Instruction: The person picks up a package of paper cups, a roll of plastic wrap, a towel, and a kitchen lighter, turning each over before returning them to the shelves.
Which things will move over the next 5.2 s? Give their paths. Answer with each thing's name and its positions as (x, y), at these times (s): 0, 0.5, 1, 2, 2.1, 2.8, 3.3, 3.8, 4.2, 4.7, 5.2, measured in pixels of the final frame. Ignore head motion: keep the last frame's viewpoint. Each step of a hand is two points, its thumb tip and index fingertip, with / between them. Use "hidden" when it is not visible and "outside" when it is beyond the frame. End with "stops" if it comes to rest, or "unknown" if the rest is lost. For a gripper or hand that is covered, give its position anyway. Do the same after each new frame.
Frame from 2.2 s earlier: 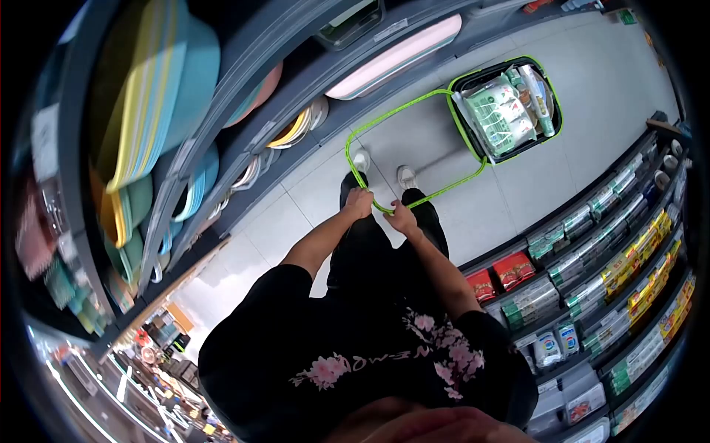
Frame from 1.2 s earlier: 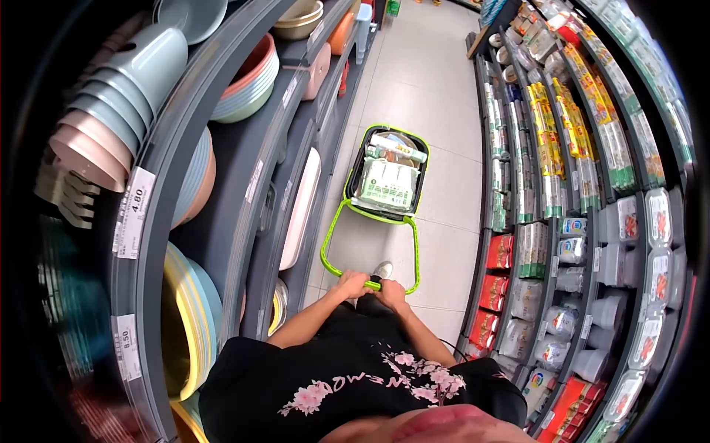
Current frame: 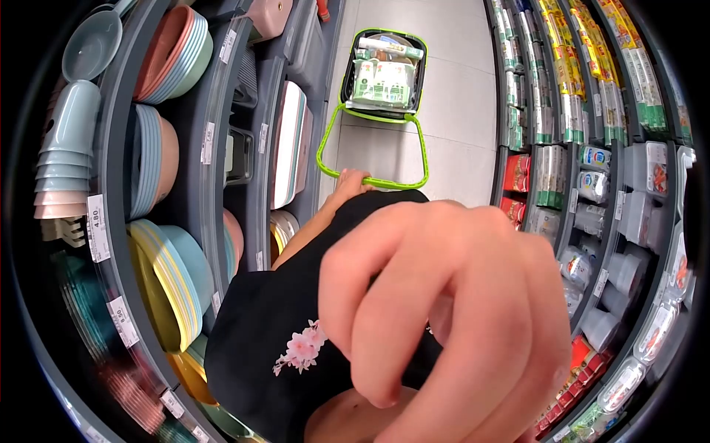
black shopping basket with green handle: (383, 78) (386, 66) (385, 56) stops
green package of paper cups: (383, 83) (383, 83) (383, 83) (383, 83) (383, 83) (383, 83) (383, 83) (383, 83) (383, 83) (379, 59) (384, 38)
left hand: (374, 188)/(368, 179) (376, 159)/(370, 151) (359, 140)/(358, 137) (393, 156)/(393, 151) (395, 157)/(393, 150) (394, 132)/(388, 134) (421, 106)/(415, 110) (439, 80)/(436, 84) (398, 59)/(390, 69) (370, 49)/(362, 64) (380, 28)/(368, 45)
right hand: (469, 439)/(426, 436) (374, 152)/(375, 135) (365, 145)/(373, 144) (408, 157)/(411, 153) (410, 155)/(413, 151) (410, 127)/(409, 127) (438, 101)/(437, 103) (458, 60)/(456, 62) (432, 40)/(433, 43) (396, 46)/(394, 44) (400, 14)/(395, 18)

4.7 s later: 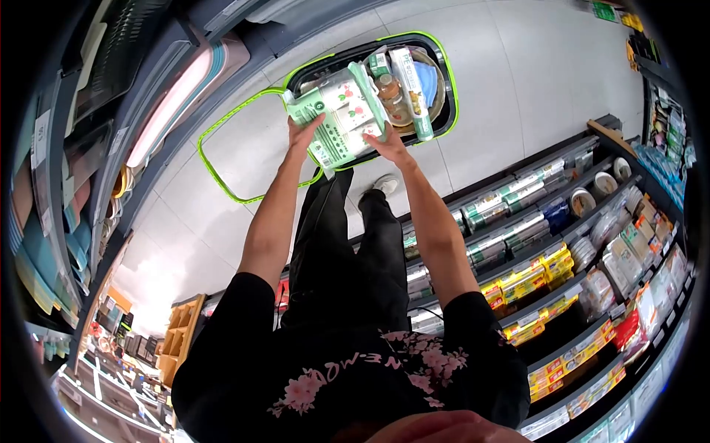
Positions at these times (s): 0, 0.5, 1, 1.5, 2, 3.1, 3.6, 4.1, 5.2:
green package of paper cups: (337, 116) (353, 129) (436, 224) (291, 405) (232, 413) (195, 397) (201, 409) (227, 414) (195, 394)
left hand: (325, 114)/(304, 110) (344, 138)/(308, 131) (426, 348)/(363, 310) outside/(287, 421) outside/(254, 433) (215, 425)/(218, 420) (207, 423)/(213, 427) (224, 424)/(234, 419) (203, 413)/(201, 404)
right hand: (363, 137)/(377, 120) (401, 150)/(402, 131) (581, 262)/(579, 194) outside/(362, 432) (241, 439)/(224, 415) (161, 394)/(173, 396) (188, 416)/(190, 410) (227, 422)/(221, 429) (172, 399)/(175, 397)

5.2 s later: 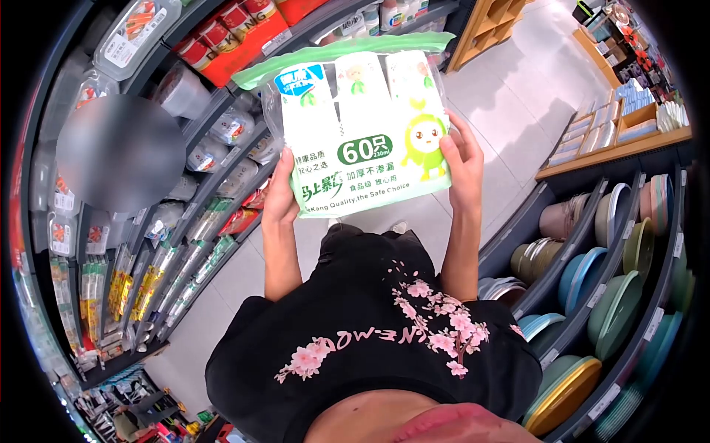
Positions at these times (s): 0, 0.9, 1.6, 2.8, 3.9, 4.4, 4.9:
green package of paper cups: (357, 127) (476, 117) (424, 76) outside outside outside outside
left hand: (283, 150)/(314, 137) (457, 146)/(441, 113) (386, 94)/(371, 76) outside outside outside outside
right hand: (440, 136)/(441, 112) (562, 175)/(567, 150) (509, 90)/(509, 70) outside outside outside outside

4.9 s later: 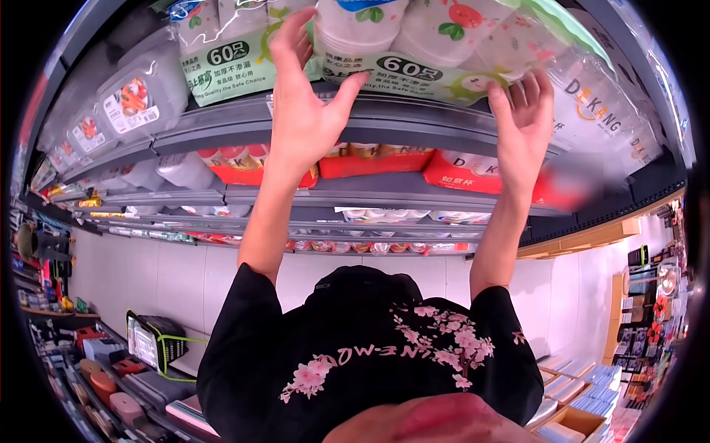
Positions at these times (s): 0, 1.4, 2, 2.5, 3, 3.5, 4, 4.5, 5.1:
green package of paper cups: (438, 47) (413, 29) (413, 29) (413, 29) (413, 29) hidden hidden hidden hidden
left hand: (367, 77)/(308, 11) (403, 126)/(363, 69) (386, 344)/(305, 292) (238, 401)/(170, 367) (175, 396)/(127, 375) (105, 338)/(81, 324) (90, 319)/(77, 319) (73, 329)/(75, 329) (89, 331)/(92, 329)
right hand: (493, 86)/(526, 60) (464, 120)/(505, 71) (392, 348)/(314, 288) (240, 402)/(173, 358) (175, 396)/(129, 366) (106, 337)/(84, 319) (89, 320)/(78, 315) (70, 331)/(74, 326) (89, 328)/(92, 329)

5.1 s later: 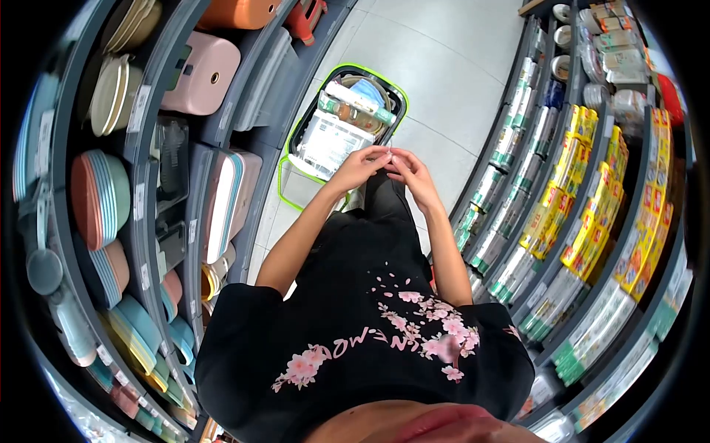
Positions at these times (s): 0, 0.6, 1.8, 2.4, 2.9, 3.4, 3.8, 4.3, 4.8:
white and green roll of plastic wrap: (361, 103) (362, 101) (365, 63) (464, 177) (554, 240) (582, 290) (586, 284) (618, 254) (619, 237)
left hand: (388, 158)/(390, 151) (331, 79)/(318, 78) (317, 44)/(297, 32) (458, 281)/(508, 285) (512, 338)/(518, 328) (536, 335)/(550, 304) (585, 257)/(588, 218) (638, 193)/(641, 178) (650, 204)/(660, 182)
right hand: (395, 160)/(391, 151) (390, 113)/(399, 112) (438, 78)/(437, 82) (498, 147)/(437, 128) (578, 274)/(561, 234) (589, 326)/(597, 279) (597, 332)/(607, 316) (608, 328)/(612, 320) (598, 322)/(603, 309)

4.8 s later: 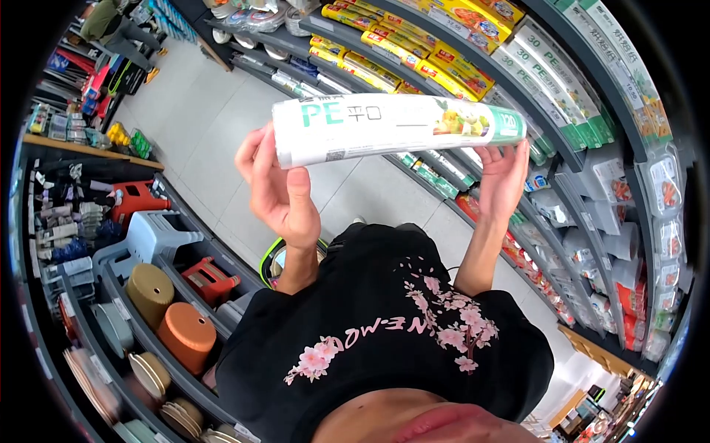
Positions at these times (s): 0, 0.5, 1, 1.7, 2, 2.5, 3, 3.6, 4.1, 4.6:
white and green roll of plastic wrap: (399, 124) (432, 126) (440, 158) (415, 154) (410, 146) (429, 136) (497, 128) (522, 132) (517, 134) (510, 110)
left hand: (299, 170)/(270, 128) (303, 127)/(303, 114) (340, 139)/(351, 136) (324, 141)/(330, 138) (307, 135)/(309, 130) (311, 123)/(304, 112) (376, 100)/(366, 87) (412, 106)/(399, 91) (410, 105)/(398, 92) (398, 79)/(389, 60)
right hand: (526, 145)/(511, 127) (557, 186)/(548, 155) (526, 222)/(545, 180) (505, 206)/(519, 164) (510, 199)/(522, 162) (534, 199)/(539, 164) (572, 190)/(573, 159) (582, 186)/(581, 158) (577, 186)/(575, 161) (576, 176)/(570, 152)

